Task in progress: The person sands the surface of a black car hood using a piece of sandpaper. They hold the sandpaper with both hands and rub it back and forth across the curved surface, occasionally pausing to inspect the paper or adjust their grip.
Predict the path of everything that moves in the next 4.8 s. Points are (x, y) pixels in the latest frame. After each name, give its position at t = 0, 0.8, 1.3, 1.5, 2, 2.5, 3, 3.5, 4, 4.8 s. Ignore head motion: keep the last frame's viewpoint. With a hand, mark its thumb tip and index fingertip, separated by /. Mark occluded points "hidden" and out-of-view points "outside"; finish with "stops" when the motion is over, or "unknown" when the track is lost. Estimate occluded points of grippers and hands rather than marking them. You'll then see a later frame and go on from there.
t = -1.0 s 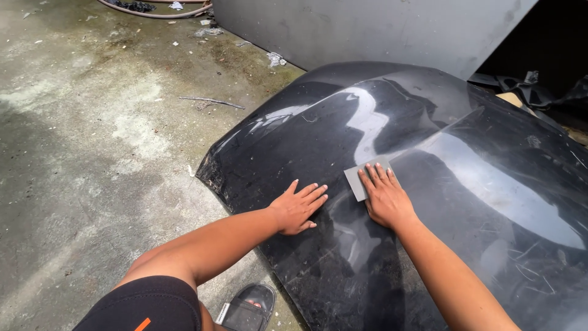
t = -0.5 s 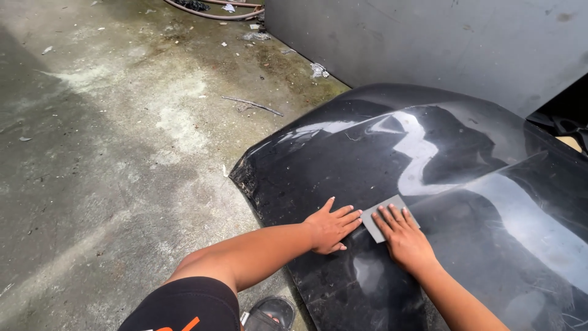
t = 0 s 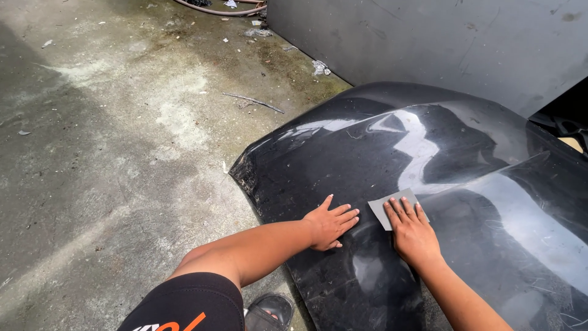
grey sandpaper sheet: (393, 209) (400, 208) (400, 207) (405, 203) (442, 188) (453, 185) (395, 210) (373, 216) (390, 207) (393, 216)
left hand: (338, 244)/(355, 219) (340, 248)/(358, 222) (342, 249)/(357, 222) (343, 250)/(358, 223) (347, 252)/(364, 226) (349, 253)/(365, 227) (345, 252)/(362, 229) (343, 255)/(351, 233) (340, 253)/(360, 228) (339, 250)/(359, 226)
right hand: (398, 227)/(386, 205) (399, 228)/(391, 203) (397, 227)/(389, 203) (408, 221)/(398, 199) (437, 208)/(434, 182) (441, 203)/(445, 177) (392, 234)/(384, 205) (374, 238)/(362, 213) (393, 230)/(383, 204) (398, 233)/(384, 211)

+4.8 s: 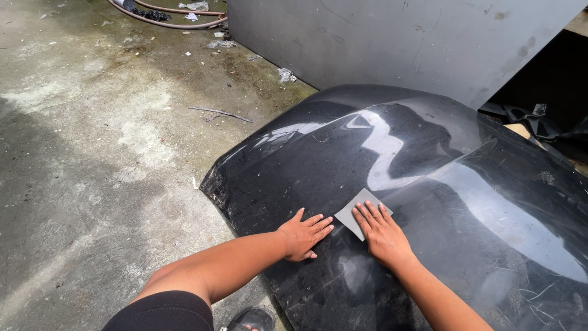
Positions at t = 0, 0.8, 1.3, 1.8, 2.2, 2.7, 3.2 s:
grey sandpaper sheet: (363, 214) (368, 209) (364, 216) (367, 215) (376, 208) (366, 216) (371, 207)
left hand: (313, 254)/(330, 228) (314, 254)/(332, 228) (315, 254)/(332, 227) (325, 253)/(342, 223) (327, 250)/(344, 220) (327, 246)/(343, 216) (324, 246)/(340, 217)
right hand: (369, 230)/(354, 210) (375, 227)/(362, 204) (367, 240)/(356, 213) (370, 235)/(359, 211) (377, 231)/(370, 203) (366, 239)/(360, 212) (366, 228)/(364, 202)

